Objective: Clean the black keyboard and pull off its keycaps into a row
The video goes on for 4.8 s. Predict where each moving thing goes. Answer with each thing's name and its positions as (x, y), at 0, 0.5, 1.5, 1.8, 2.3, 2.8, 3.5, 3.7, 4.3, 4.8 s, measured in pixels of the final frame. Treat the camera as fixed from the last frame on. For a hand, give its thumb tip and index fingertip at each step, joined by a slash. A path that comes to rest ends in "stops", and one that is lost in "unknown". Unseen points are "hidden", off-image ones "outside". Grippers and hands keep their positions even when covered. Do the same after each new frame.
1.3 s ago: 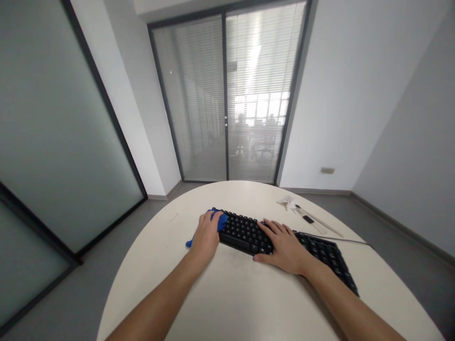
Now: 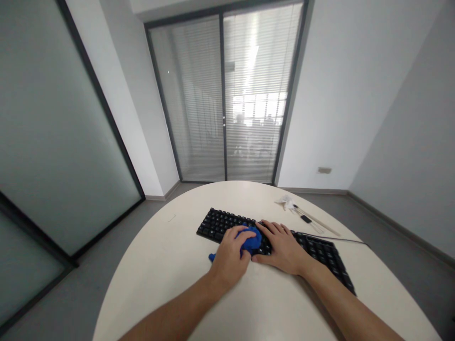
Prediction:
blue cleaning cloth: (247, 241) (221, 226) (213, 218) (221, 219) (241, 229) (238, 230) (256, 231) (250, 234) (233, 228) (239, 235)
black keyboard: (268, 242) (269, 244) (265, 249) (265, 249) (264, 249) (264, 249) (263, 250) (265, 249) (265, 249) (267, 253)
left hand: (240, 248)/(254, 233) (227, 233)/(233, 217) (214, 224)/(220, 210) (218, 225)/(227, 213) (235, 238)/(250, 226) (232, 229)/(238, 212) (230, 241)/(226, 215) (230, 247)/(225, 219) (219, 231)/(224, 220) (220, 230)/(225, 220)
right hand: (253, 259)/(255, 223) (253, 261)/(256, 224) (250, 271)/(250, 228) (250, 270)/(250, 228) (250, 270)/(251, 225) (245, 247)/(248, 216) (256, 233)/(255, 217) (251, 239)/(245, 223) (234, 228)/(224, 218) (247, 240)/(229, 232)

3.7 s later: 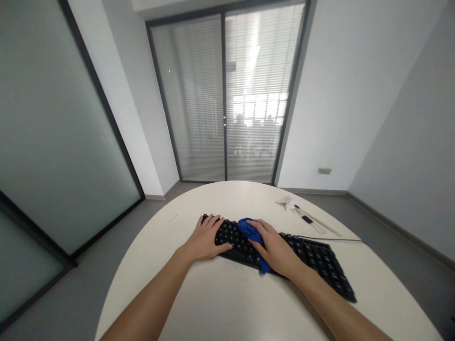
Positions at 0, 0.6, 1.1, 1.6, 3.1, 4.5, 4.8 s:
blue cleaning cloth: (251, 234) (234, 228) (240, 235) (248, 251) (264, 253) (245, 233) (249, 235)
left hand: (231, 247)/(226, 219) (220, 230)/(225, 219) stops
right hand: (253, 239)/(246, 223) (235, 228)/(225, 217) (248, 240)/(230, 232) (257, 252)/(236, 255) (262, 247)/(245, 236) (242, 233)/(236, 226) (247, 237)/(238, 230)

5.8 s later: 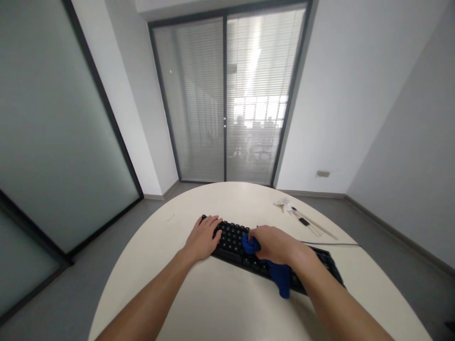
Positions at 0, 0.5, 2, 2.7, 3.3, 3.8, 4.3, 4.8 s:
blue cleaning cloth: (267, 259) (242, 244) (285, 271) (255, 240) (277, 251) (292, 257) (278, 253) (286, 258)
right hand: (263, 254)/(251, 245) (232, 246)/(224, 230) (263, 260)/(251, 254) (242, 235)/(238, 228) (261, 240)/(255, 237) (279, 241)/(271, 234) (256, 238)/(251, 232) (270, 243)/(260, 237)

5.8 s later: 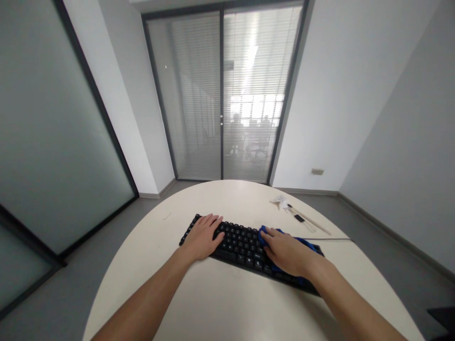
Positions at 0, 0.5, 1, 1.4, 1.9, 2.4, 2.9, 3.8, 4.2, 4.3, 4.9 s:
blue cleaning cloth: (288, 249) (281, 253) (286, 285) (266, 253) (260, 254) (248, 254) (252, 255) (264, 269) (241, 257) (241, 257) (250, 261)
left hand: (223, 233)/(223, 218) (223, 232)/(223, 218) (223, 232)/(223, 218) (223, 232)/(223, 218) (222, 230)/(224, 219) (220, 229)/(224, 219) (217, 228)/(223, 219) (218, 229)/(223, 219) (214, 229)/(221, 221) stops
right hand: (265, 245)/(259, 235) (274, 266)/(256, 255) (267, 263)/(255, 256) (256, 250)/(246, 236) (253, 264)/(237, 256) (236, 279)/(222, 271) (237, 269)/(229, 262) (247, 249)/(239, 234) (220, 238)/(216, 228) (216, 239)/(214, 226) (235, 257)/(223, 241)

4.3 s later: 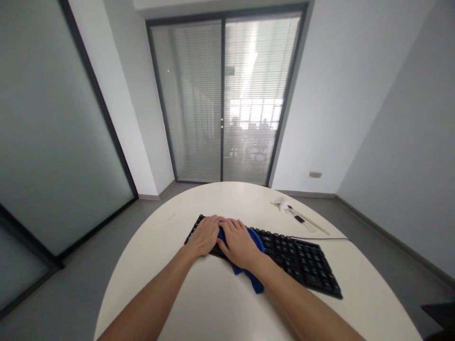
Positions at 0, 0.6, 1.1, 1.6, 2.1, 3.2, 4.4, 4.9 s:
blue cleaning cloth: (245, 256) (254, 259) (258, 263) (266, 267) (264, 263) (304, 265) (322, 274) (314, 274)
right hand: (221, 238)/(218, 226) (239, 256)/(228, 241) (250, 259)/(234, 248) (256, 255)/(244, 249) (254, 247)/(241, 237) (288, 244)/(273, 237) (304, 253)/(290, 248) (295, 256)/(280, 252)

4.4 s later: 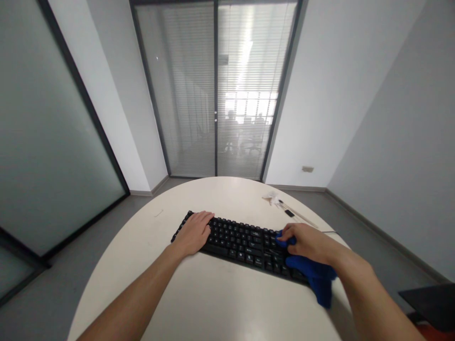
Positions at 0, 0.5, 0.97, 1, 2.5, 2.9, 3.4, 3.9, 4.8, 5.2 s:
blue cleaning cloth: (309, 268) (301, 269) (311, 275) (311, 275) (282, 258) (284, 268) (285, 276) (278, 271) (291, 295) (283, 279)
black keyboard: (246, 244) (246, 245) (245, 246) (245, 246) (224, 243) (225, 243) (227, 244) (227, 245) (224, 242) (223, 241)
left hand: (208, 225)/(215, 216) (208, 225)/(215, 216) (207, 225)/(215, 216) (207, 225)/(215, 216) (230, 267)/(235, 230) (232, 267)/(235, 230) (231, 272)/(237, 231) (231, 275)/(236, 231) unknown
right hand: (292, 248)/(279, 243) (283, 251)/(269, 248) (296, 255)/(281, 251) (295, 254)/(281, 250) (268, 236)/(255, 228) (270, 247)/(257, 241) (268, 251)/(254, 244) (261, 252)/(247, 248) (275, 278)/(260, 282) (268, 260)/(253, 260)

